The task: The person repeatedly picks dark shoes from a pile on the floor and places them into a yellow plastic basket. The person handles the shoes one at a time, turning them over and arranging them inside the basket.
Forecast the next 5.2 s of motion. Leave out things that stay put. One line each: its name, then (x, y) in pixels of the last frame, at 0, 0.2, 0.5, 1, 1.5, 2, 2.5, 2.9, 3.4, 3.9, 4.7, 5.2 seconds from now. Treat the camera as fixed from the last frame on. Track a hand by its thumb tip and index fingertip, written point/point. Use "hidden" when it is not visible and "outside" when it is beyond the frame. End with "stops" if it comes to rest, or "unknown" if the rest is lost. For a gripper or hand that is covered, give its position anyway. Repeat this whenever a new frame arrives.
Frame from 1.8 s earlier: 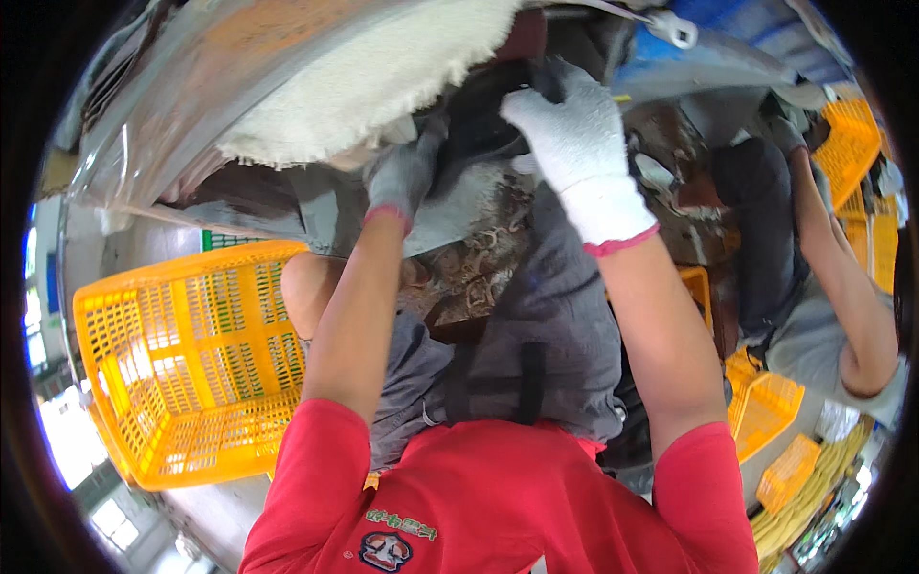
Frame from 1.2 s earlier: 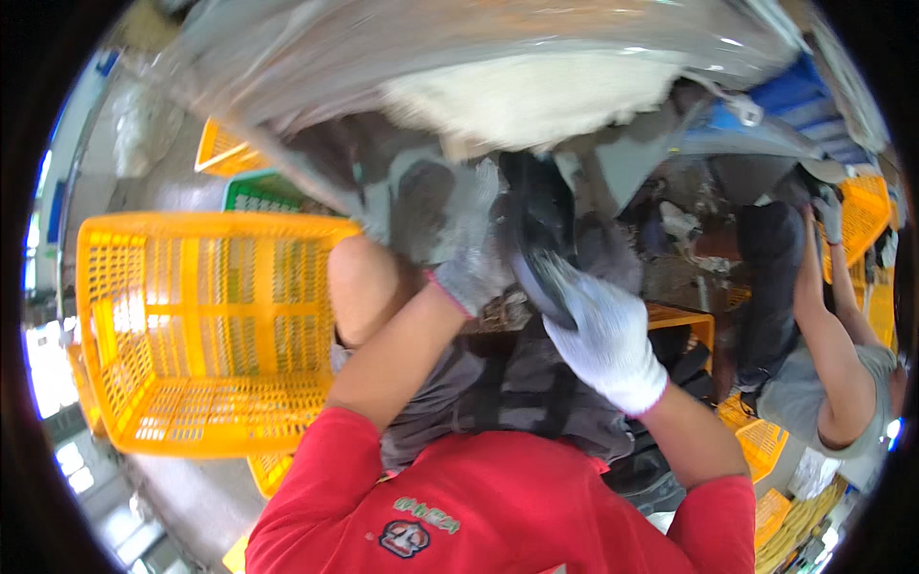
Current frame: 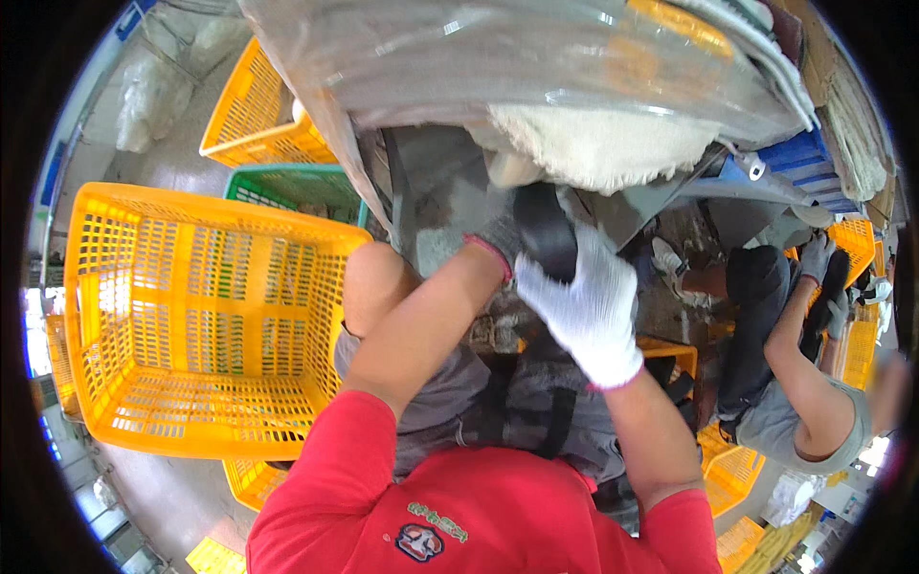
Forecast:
black shoe sole: (544, 234) (548, 282) (623, 288) (624, 519) (649, 523) stops
black shoe sole: hidden hidden hidden hidden (640, 335) (559, 325) (558, 318) (725, 348) (648, 504) (652, 511) (660, 523) (660, 523)
round white buffing pad: hidden hidden hidden hidden hidden hidden hidden hidden hidden hidden (767, 409) (660, 487)
left hand: (548, 183)/(565, 188) (551, 194)/(564, 203) (513, 209)/(521, 225) (502, 254)/(495, 265) (432, 335)/(446, 309) (434, 385)/(423, 376) (439, 385)/(434, 380) (442, 302)/(439, 300) (480, 290)/(478, 297) (494, 314)/(500, 304) (472, 318)/(481, 301) (484, 297)/(474, 303)
right hand: (528, 277)/(552, 240) (489, 214)/(522, 196) (625, 359)/(650, 325) (627, 524)/(629, 526) (683, 277)/(681, 269) (602, 311)/(613, 318) (589, 307)/(589, 308) (730, 388)/(741, 363) (608, 531)/(617, 532) unknown

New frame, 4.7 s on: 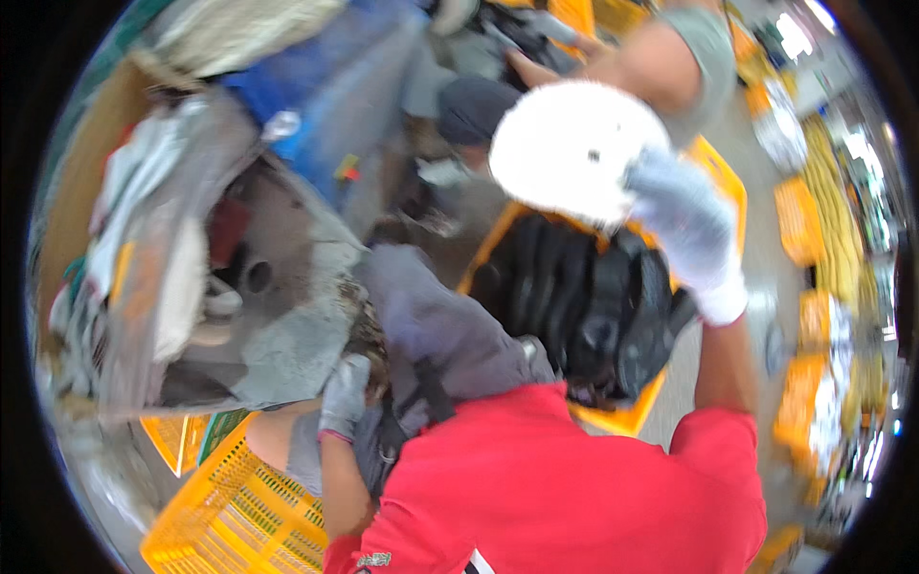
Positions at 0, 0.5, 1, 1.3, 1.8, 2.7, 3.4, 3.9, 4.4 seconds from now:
round white buffing pad: (577, 151) (773, 481) stops
yellow basket heaped with black soles: (574, 309) (574, 309) (576, 316) (615, 346) (703, 425) hidden hidden hidden hidden
empty yellow plastic basket: (237, 514) (237, 514) (237, 514) (237, 514) (245, 533) (260, 565) outside hidden outside
left hand: (370, 377)/(363, 362) (355, 360)/(358, 370) (317, 366)/(319, 363) (295, 336)/(297, 341) (244, 362)/(245, 353) outside outside unknown
right hand: (636, 212)/(631, 190) (442, 284)/(437, 268) (456, 279)/(456, 278) (509, 302)/(510, 301) (634, 414)/(641, 397) (313, 494)/(314, 480) (277, 478)/(277, 479) unknown

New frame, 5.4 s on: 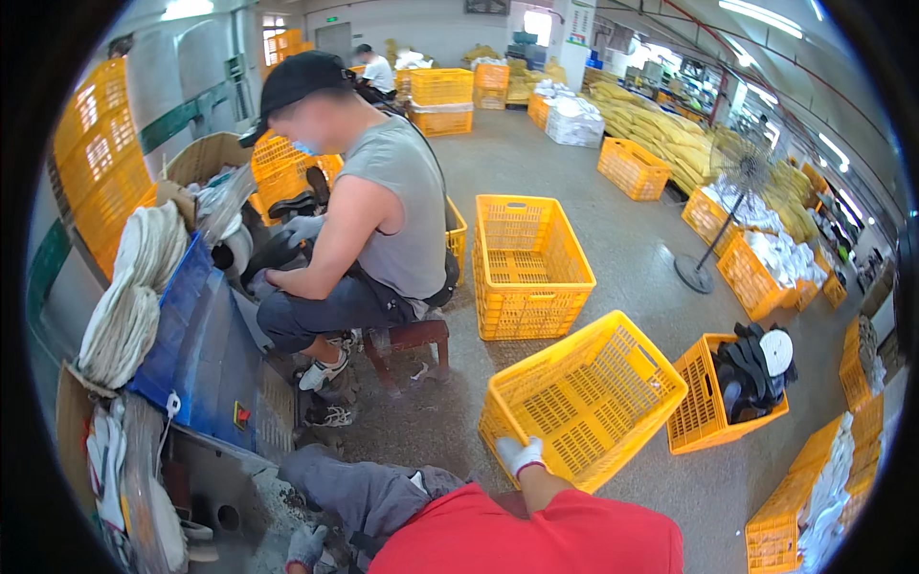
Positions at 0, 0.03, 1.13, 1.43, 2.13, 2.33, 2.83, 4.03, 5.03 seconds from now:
empty yellow plastic basket: (582, 402) (580, 401) (372, 376) (399, 375) hidden hidden hidden (408, 417) (408, 417)
black shoe sole: hidden hidden hidden hidden hidden hidden hidden outside (273, 471)
left hand: (326, 532)/(326, 529) (322, 532)/(323, 529) outside (551, 568)/outside outside outside outside outside (261, 528)/(238, 544)
right hand: (539, 429)/(529, 424) (527, 423)/(517, 422) (402, 398)/(412, 400) (349, 407)/(358, 407) outside outside outside (347, 495)/(344, 495) (270, 442)/(264, 424)

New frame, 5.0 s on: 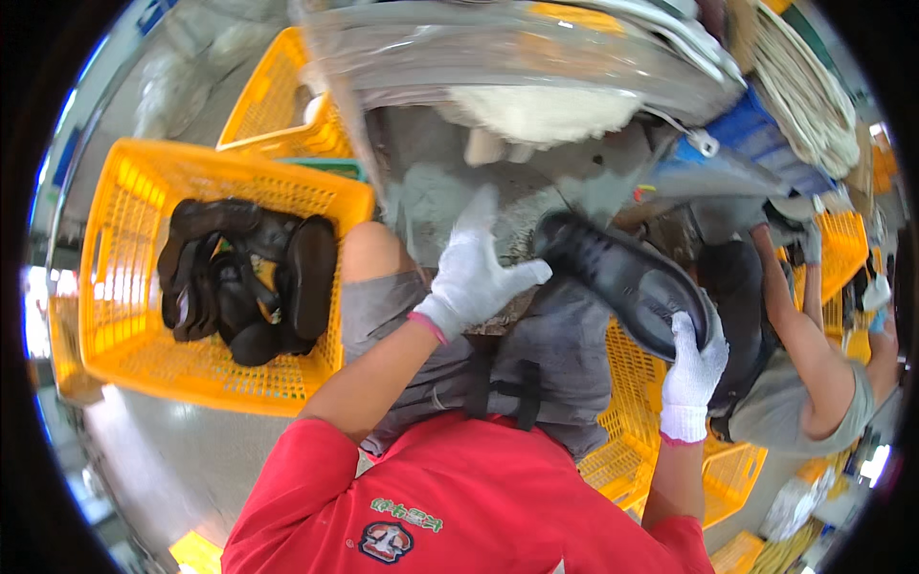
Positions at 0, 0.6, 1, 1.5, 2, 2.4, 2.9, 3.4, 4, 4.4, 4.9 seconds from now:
black shoe sole: (625, 283) (536, 187) (501, 172) (512, 212) (514, 231) (517, 253) (516, 249) (515, 218) hidden hidden hidden
black shoe sole: (312, 276) (312, 276) (312, 276) (312, 276) (312, 276) (312, 276) (312, 276) (312, 276) (312, 268) (356, 245) (598, 268)
left hand: (541, 248)/(498, 193) (490, 185)/(476, 169) (482, 157)/(490, 159) (484, 195)/(489, 193) (479, 168)/(532, 182) (513, 177)/(544, 187) (506, 170)/(542, 175) (499, 173)/(534, 175) (325, 257)/(283, 254) (344, 279)/(332, 277) (568, 214)/(586, 220)
right hand: (675, 305)/(684, 286) (582, 172)/(583, 157) (546, 206)/(607, 182) (543, 182)/(559, 181) (503, 284)/(512, 249) (503, 235)/(509, 232) (488, 316)/(516, 260) (481, 268)/(517, 222) (624, 416)/(634, 392) (553, 327)/(560, 283) (591, 341)/(617, 312)

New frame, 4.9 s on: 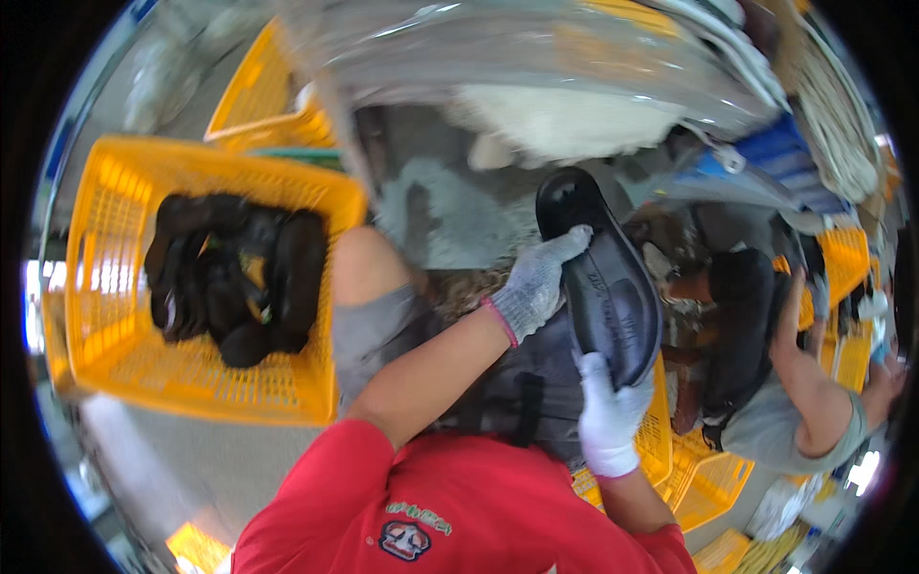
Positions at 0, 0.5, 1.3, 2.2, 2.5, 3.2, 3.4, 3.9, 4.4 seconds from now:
black shoe sole: (603, 276) (556, 247) (590, 221) (501, 225) (507, 234) (527, 245) (664, 351) hidden hidden
black shoe sole: (297, 280) (297, 280) (297, 280) (297, 280) (297, 280) (297, 280) (297, 280) (305, 266) (317, 266)
left hand: (576, 221)/(595, 228) (548, 192)/(546, 188) (591, 190)/(592, 188) (502, 146)/(542, 150) (501, 156)/(544, 162) (510, 216)/(502, 205) (328, 235)/(307, 233) (315, 290)/(285, 300) (288, 284)/(312, 290)
right hand: (595, 359)/(624, 329) (573, 179)/(573, 167) (590, 272)/(589, 222) (463, 218)/(472, 191) (500, 291)/(527, 239) (526, 299)/(541, 233) (625, 385)/(651, 358) (592, 343)/(594, 312) (577, 345)/(582, 315)

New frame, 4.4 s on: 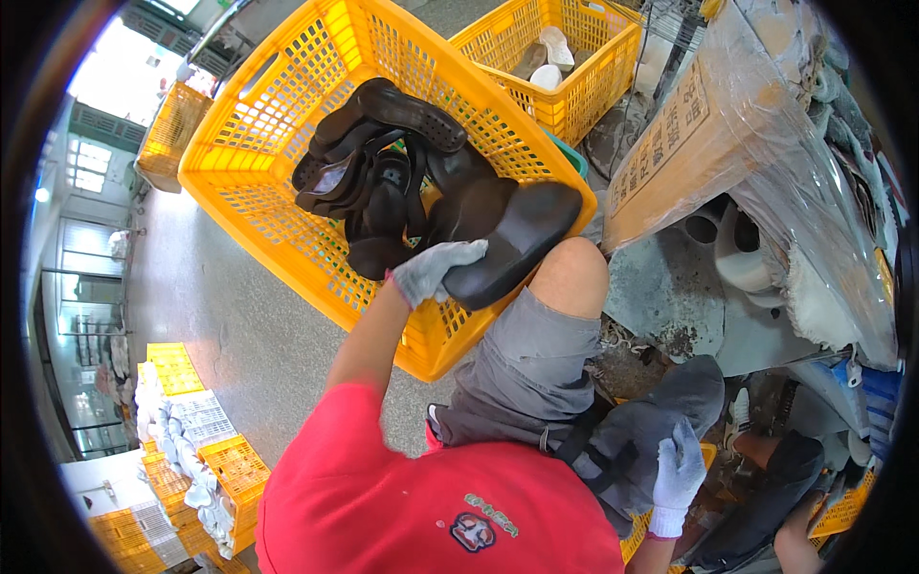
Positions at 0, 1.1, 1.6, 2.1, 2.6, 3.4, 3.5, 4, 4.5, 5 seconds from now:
black shoe sole: (514, 244) (705, 316) (735, 307) (735, 346) (705, 328) (700, 341) (689, 364) (696, 353) hidden hidden
black shoe sole: (481, 208) (481, 208) (481, 208) (481, 208) (481, 208) (481, 208) (481, 208) (481, 208) (481, 208) (596, 262)
left hand: (477, 241)/(489, 258) (692, 295)/(696, 283) (721, 291)/(710, 277) (741, 301)/(747, 324) (717, 289)/(725, 289) (726, 269)/(738, 285) (724, 270)/(735, 285) (722, 296)/(725, 298) (571, 234)/(560, 211) (571, 320)/(547, 316)
right hand: (665, 444)/(682, 423) (768, 310)/(760, 308) (770, 324)/(787, 318) (706, 396)/(722, 366) (702, 316)/(715, 308) (678, 351)/(714, 318) (652, 390)/(713, 351) (679, 333)/(713, 303) (691, 450)/(741, 436) (632, 416)/(659, 364)

